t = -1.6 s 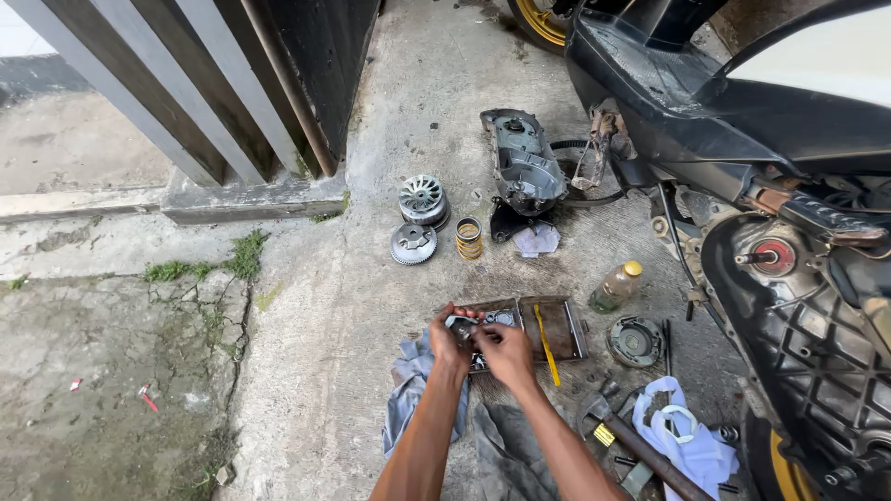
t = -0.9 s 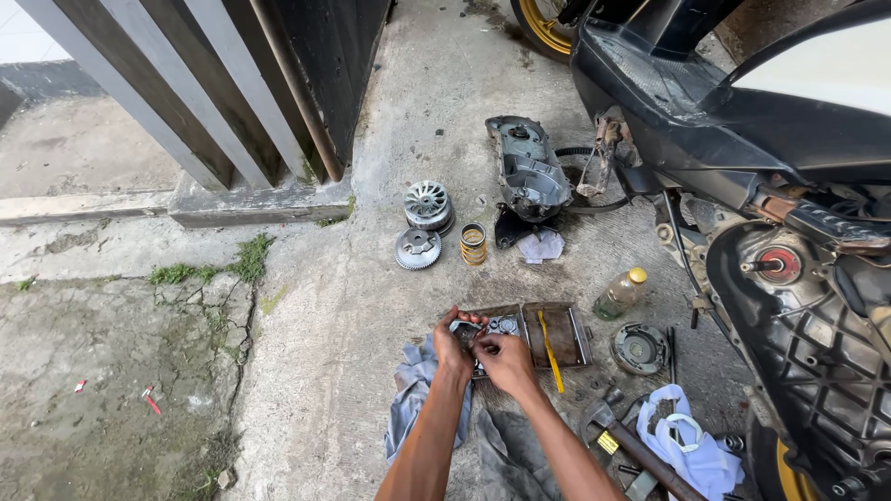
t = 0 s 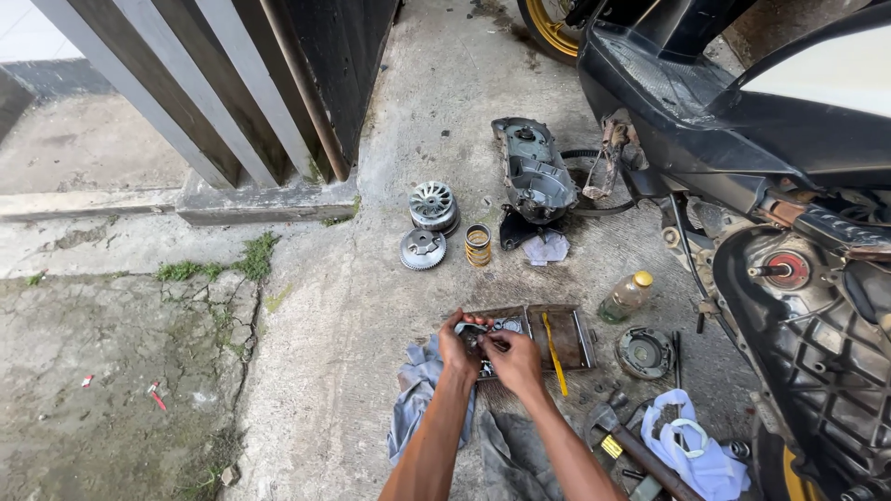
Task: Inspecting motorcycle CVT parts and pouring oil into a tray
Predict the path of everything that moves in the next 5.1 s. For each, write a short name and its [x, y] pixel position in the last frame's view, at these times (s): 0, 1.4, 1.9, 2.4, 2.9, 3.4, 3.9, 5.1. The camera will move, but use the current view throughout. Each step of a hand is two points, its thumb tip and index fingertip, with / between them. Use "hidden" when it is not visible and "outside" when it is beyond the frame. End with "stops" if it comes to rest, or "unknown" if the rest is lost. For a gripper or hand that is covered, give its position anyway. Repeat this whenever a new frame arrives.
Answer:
left hand: [457, 308]/[468, 319] [455, 310]/[469, 321] [459, 308]/[472, 321] [457, 306]/[472, 321] [456, 320]/[471, 325] [468, 311]/[483, 318] stops

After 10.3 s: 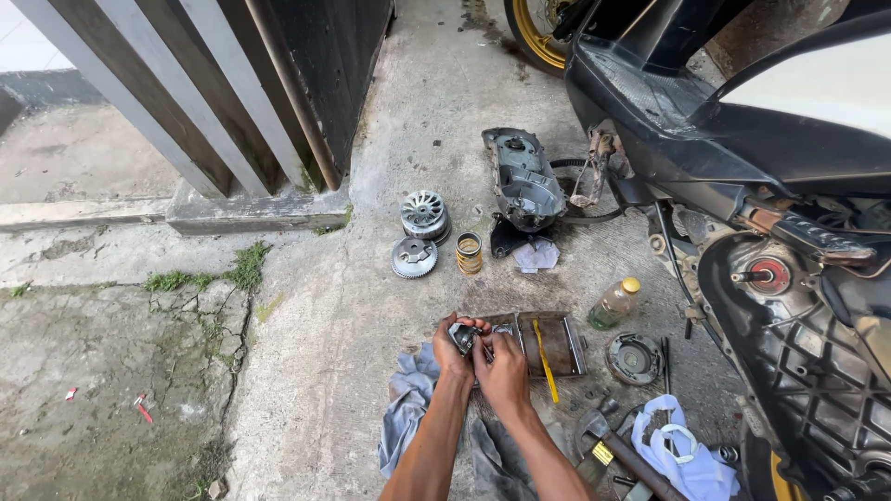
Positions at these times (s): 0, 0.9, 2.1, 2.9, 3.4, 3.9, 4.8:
right hand: [477, 340]/[481, 347] [485, 346]/[481, 335] [473, 359]/[470, 344] [469, 361]/[467, 344] [474, 349]/[469, 329] [464, 356]/[456, 341] [468, 358]/[464, 340]

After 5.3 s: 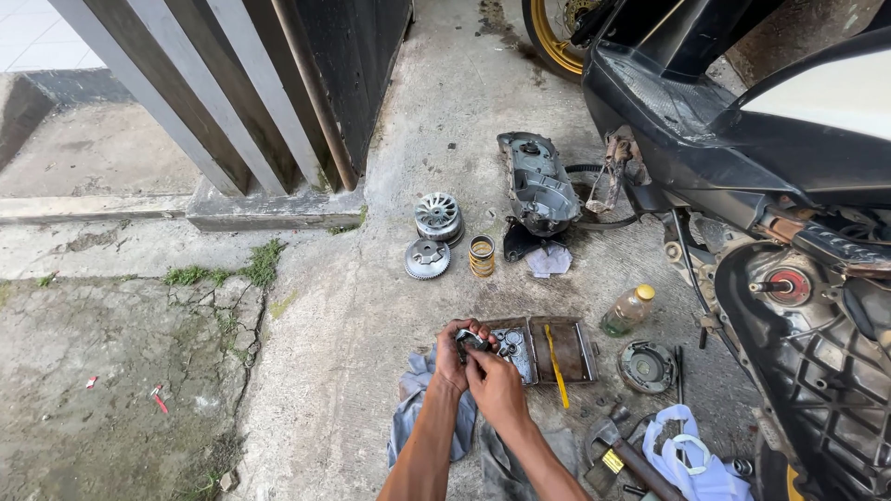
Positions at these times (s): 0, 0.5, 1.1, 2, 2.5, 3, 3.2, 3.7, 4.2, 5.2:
left hand: [467, 322]/[469, 332] [461, 324]/[466, 332] [470, 325]/[474, 331] [467, 325]/[471, 328] [470, 323]/[474, 327] [463, 322]/[470, 328] [461, 321]/[464, 328] [448, 320]/[448, 327] [459, 323]/[461, 331] [454, 321]/[455, 328]

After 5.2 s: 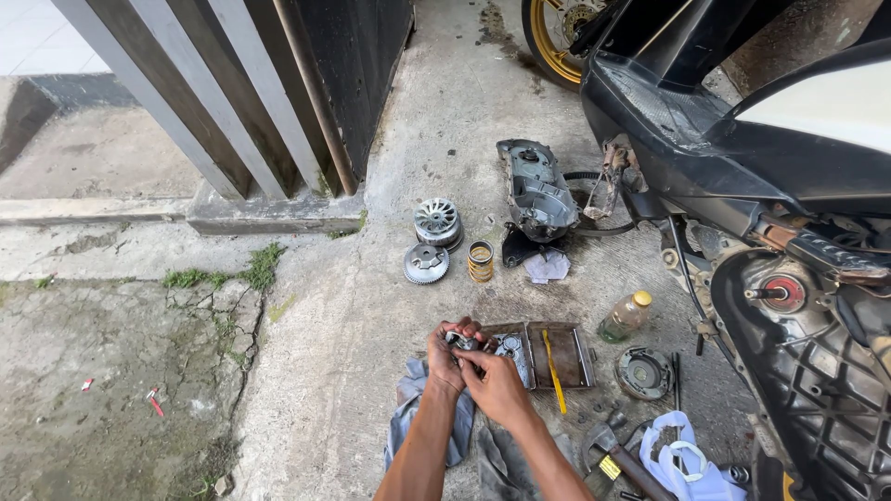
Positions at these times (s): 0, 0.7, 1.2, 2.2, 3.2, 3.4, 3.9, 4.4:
right hand: [464, 368]/[457, 355] [474, 366]/[467, 354] [477, 358]/[473, 342] [472, 365]/[467, 345] [468, 370]/[463, 359] [475, 366]/[470, 348] [479, 363]/[473, 344] [474, 367]/[469, 352]

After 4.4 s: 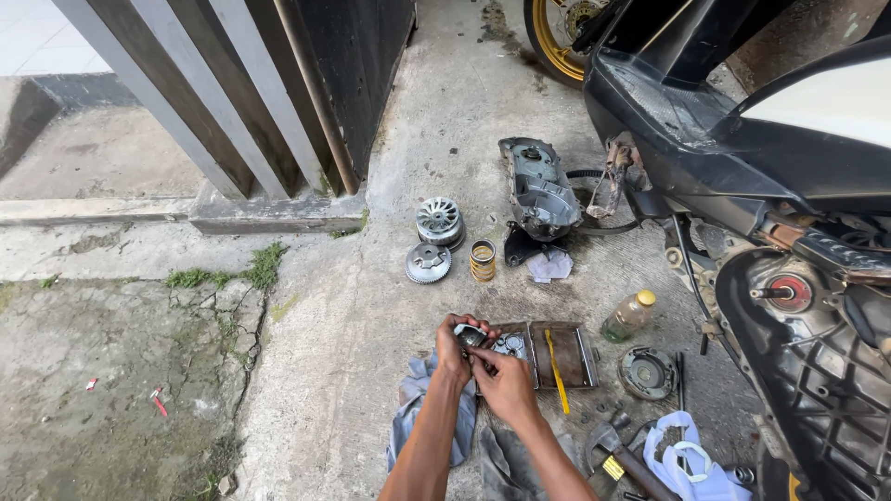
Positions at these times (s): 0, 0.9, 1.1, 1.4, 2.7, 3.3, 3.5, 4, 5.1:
right hand: [477, 365]/[471, 350] [481, 369]/[477, 351] [491, 361]/[488, 344] [489, 363]/[485, 346] [474, 367]/[468, 353] [483, 358]/[479, 342] [475, 362]/[470, 349] [474, 363]/[466, 348] [482, 365]/[477, 346]

